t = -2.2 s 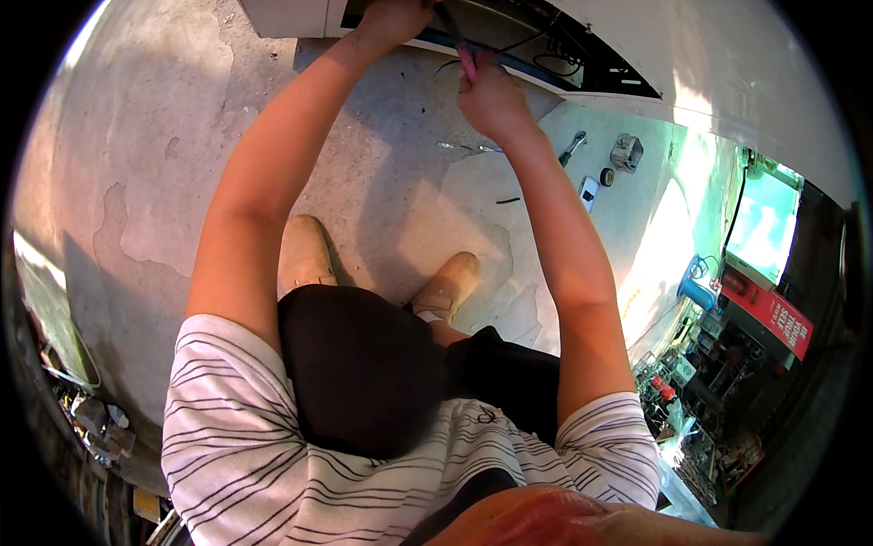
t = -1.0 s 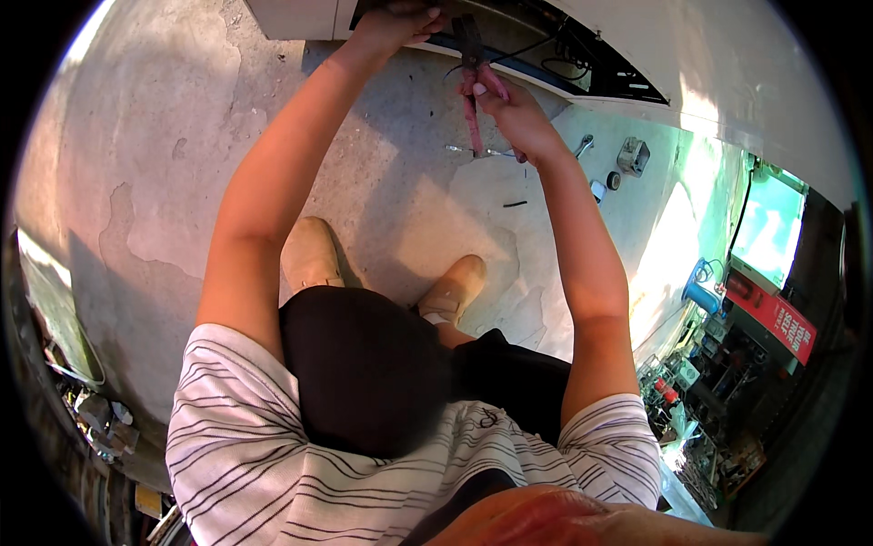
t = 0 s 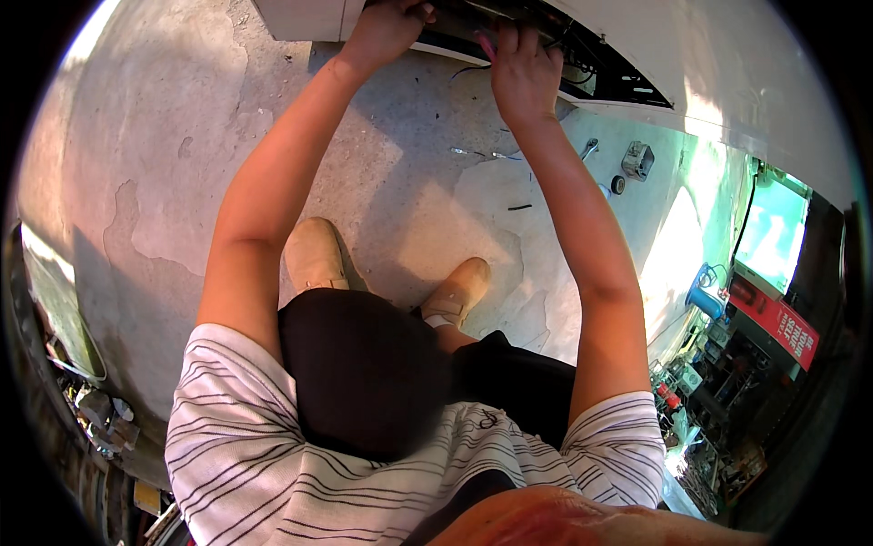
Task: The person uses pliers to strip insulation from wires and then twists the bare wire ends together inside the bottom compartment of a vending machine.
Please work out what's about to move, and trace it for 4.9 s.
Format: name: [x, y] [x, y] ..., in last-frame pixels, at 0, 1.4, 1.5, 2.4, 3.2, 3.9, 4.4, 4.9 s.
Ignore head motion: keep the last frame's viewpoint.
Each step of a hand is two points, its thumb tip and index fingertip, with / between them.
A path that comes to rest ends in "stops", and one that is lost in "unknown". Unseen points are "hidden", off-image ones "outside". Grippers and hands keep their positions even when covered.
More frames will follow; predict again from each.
pink-handled pliers: [487, 48] [462, 62] [463, 58] [470, 45] [464, 52] [455, 59] [444, 57] [433, 63]
left hand: [424, 5]/[422, 5] outside outside outside outside outside outside outside
right hand: [481, 38]/[502, 27] [464, 30]/[434, 39] [471, 26]/[437, 32] [452, 42]/[458, 43] [449, 50]/[464, 40] [444, 57]/[463, 58] [422, 56]/[428, 57] [417, 74]/[415, 72]

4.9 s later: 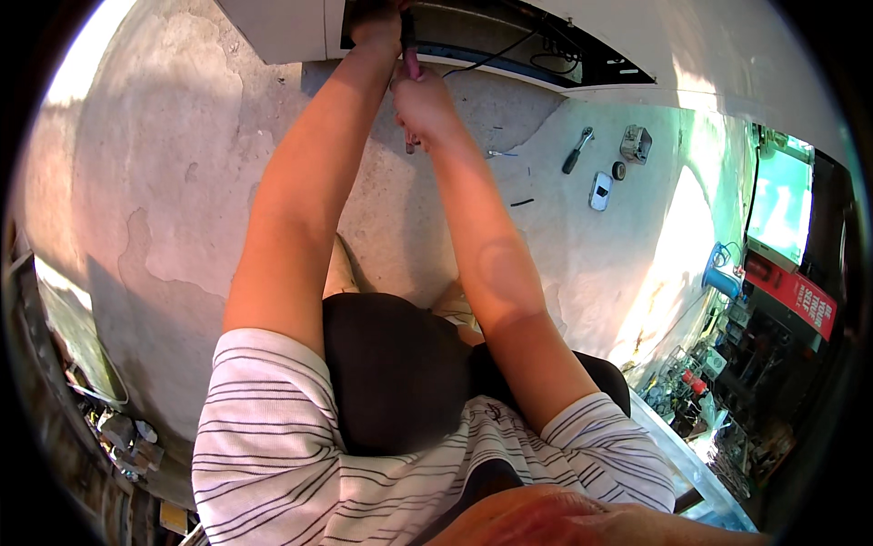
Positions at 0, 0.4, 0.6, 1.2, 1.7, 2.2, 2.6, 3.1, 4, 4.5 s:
pink-handled pliers: [412, 68] [407, 73] [418, 81] [442, 69] [442, 62] [452, 89] [438, 90] [427, 89] [431, 46] [421, 52]
left hand: outside outside outside [382, 9]/[388, 1] [390, 10]/outside [392, 20]/[386, 16] [371, 11]/[368, 5] [355, 11]/[360, 4] [400, 8]/[405, 1] [391, 9]/outside
right hand: [398, 81]/[396, 79] [391, 82]/[390, 87] [398, 84]/[398, 93] [425, 79]/[417, 72] [425, 77]/[414, 68] [443, 90]/[430, 80] [431, 93]/[415, 79] [429, 97]/[412, 80] [418, 61]/[421, 70] [408, 39]/[409, 54]

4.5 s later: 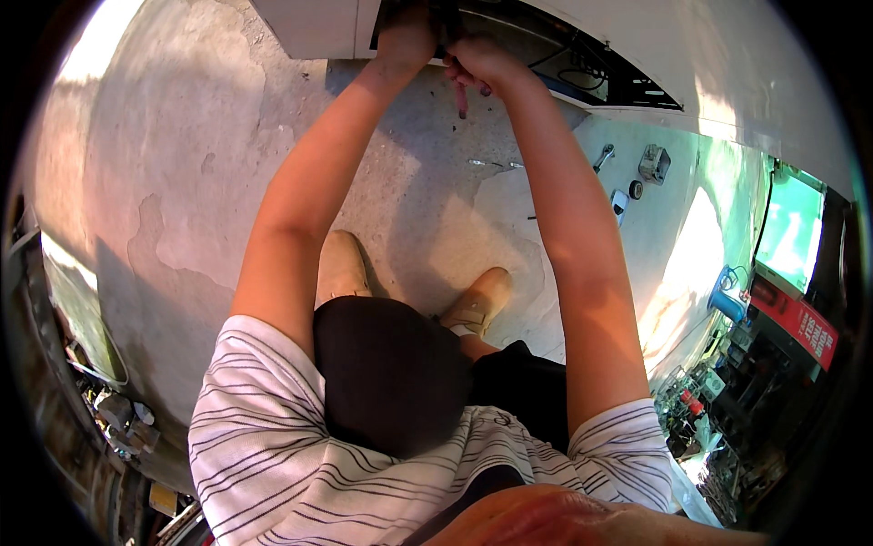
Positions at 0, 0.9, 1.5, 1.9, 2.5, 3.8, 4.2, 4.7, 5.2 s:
pink-handled pliers: [457, 61] [450, 62] [465, 54] [455, 52] [462, 171] [486, 227] stops
left hand: [430, 15]/outside [432, 12]/outside [446, 13]/outside outside [421, 4]/[422, 1] [375, 13]/[383, 27] [357, 32]/[364, 43] [375, 35]/[359, 42] [414, 35]/[400, 27]
right hand: [444, 47]/[444, 62] [442, 50]/[427, 62] [453, 47]/[453, 66] [442, 48]/[443, 67] [455, 187]/[449, 180] [532, 144]/[527, 128] [513, 50]/[531, 37] [489, 32]/[490, 6] [560, 42]/[565, 24]

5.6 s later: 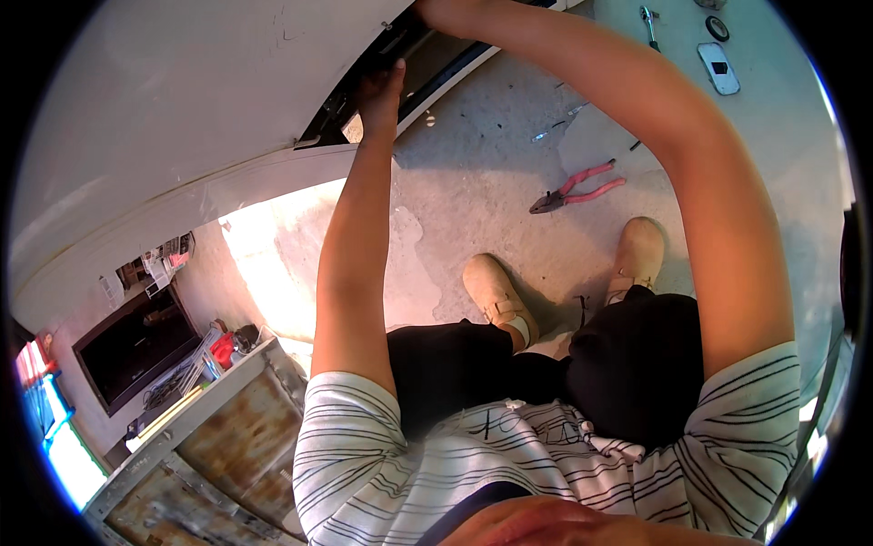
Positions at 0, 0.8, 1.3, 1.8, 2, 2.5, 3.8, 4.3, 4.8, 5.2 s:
black cable with wire ends: hidden hidden hidden hidden hidden hidden [418, 77] [429, 83] [442, 81] [439, 82]
left hand: [398, 62]/[394, 71] [406, 55]/[418, 65] [408, 90]/[407, 101] [358, 108]/[369, 113] [356, 111]/[365, 116] [354, 115]/[360, 113] [383, 98]/[382, 91] [382, 79]/[377, 72] [384, 68]/[380, 69] [395, 68]/[392, 72]
right hand: [413, 5]/outside [420, 19]/outside [381, 76]/[384, 65] [404, 85]/[375, 61] [416, 92]/[388, 67] [378, 64]/[369, 38] [437, 95]/[412, 67] [425, 93]/[415, 77] [437, 88]/[432, 75] [435, 91]/[431, 77]

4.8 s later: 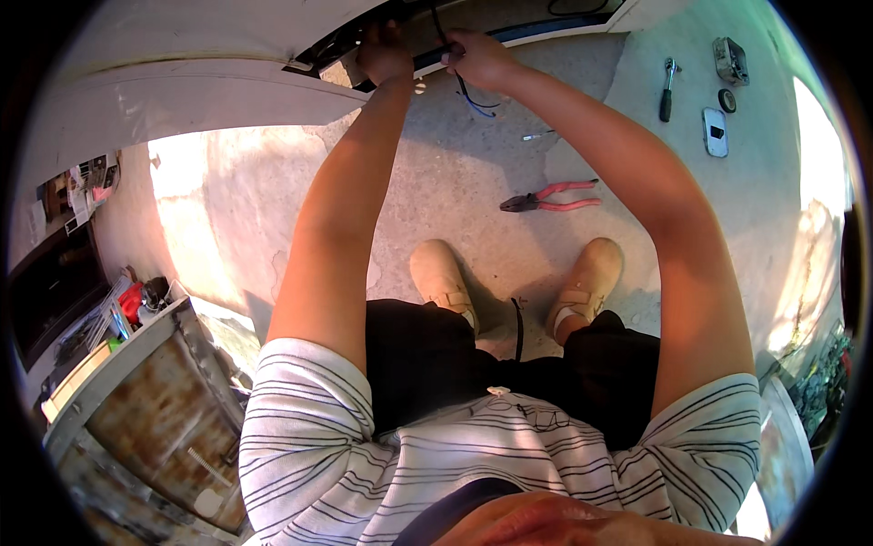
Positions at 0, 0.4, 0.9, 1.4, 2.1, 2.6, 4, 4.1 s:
black cable with wire ends: [449, 52] [459, 49] [447, 50] [462, 49] [465, 52] [463, 53] [463, 44] [472, 45]
left hand: [389, 20]/[381, 21] [397, 25]/[390, 28] [384, 26]/[375, 31] [350, 14]/[362, 9] [342, 10]/[360, 5] [348, 4]/[356, 0] outside [361, 5]/[365, 2]
right hand: [441, 58]/[439, 43] [439, 59]/[438, 44] [427, 62]/[426, 48] [437, 61]/[434, 49] [434, 62]/[435, 53] [433, 62]/[432, 54] [432, 51]/[428, 19] [439, 53]/[436, 20]

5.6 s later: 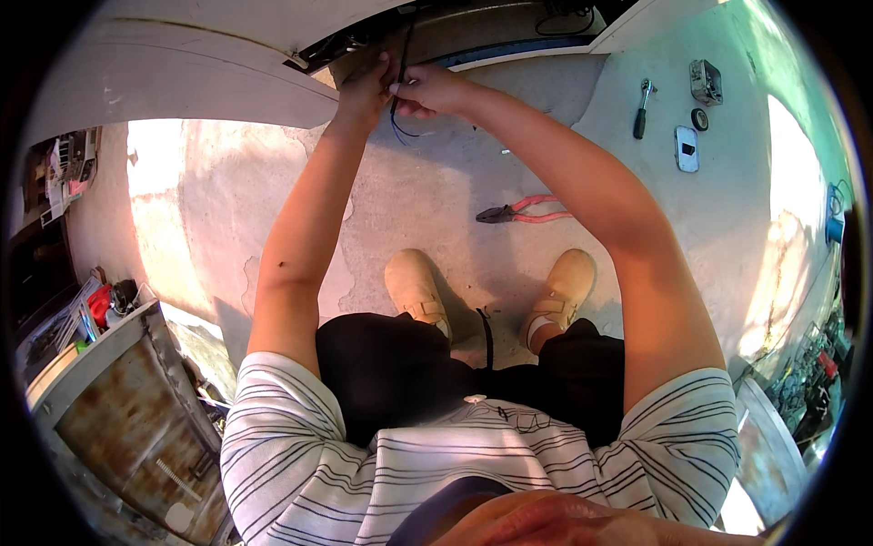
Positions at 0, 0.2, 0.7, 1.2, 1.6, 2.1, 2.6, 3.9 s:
pink-handled pliers: [522, 212] [522, 212] [522, 212] [522, 212] [522, 212] [522, 212] [525, 215] [496, 143]
black cable with wire ends: [401, 75] [389, 96] [384, 90] stops
left hand: [381, 54]/[386, 52] [385, 59]/[392, 56] [403, 46]/[413, 43] [430, 29]/[419, 22] [412, 41]/[403, 34] [404, 42]/[401, 31] [409, 36]/[405, 29] [403, 28]/[398, 21]
right hand: [387, 90]/[392, 96] [397, 110]/[393, 114] [441, 175]/[448, 183] [363, 131]/[384, 94] [373, 131]/[378, 110] [533, 105]/[544, 84] [526, 221]/[528, 203] [502, 152]/[486, 157]

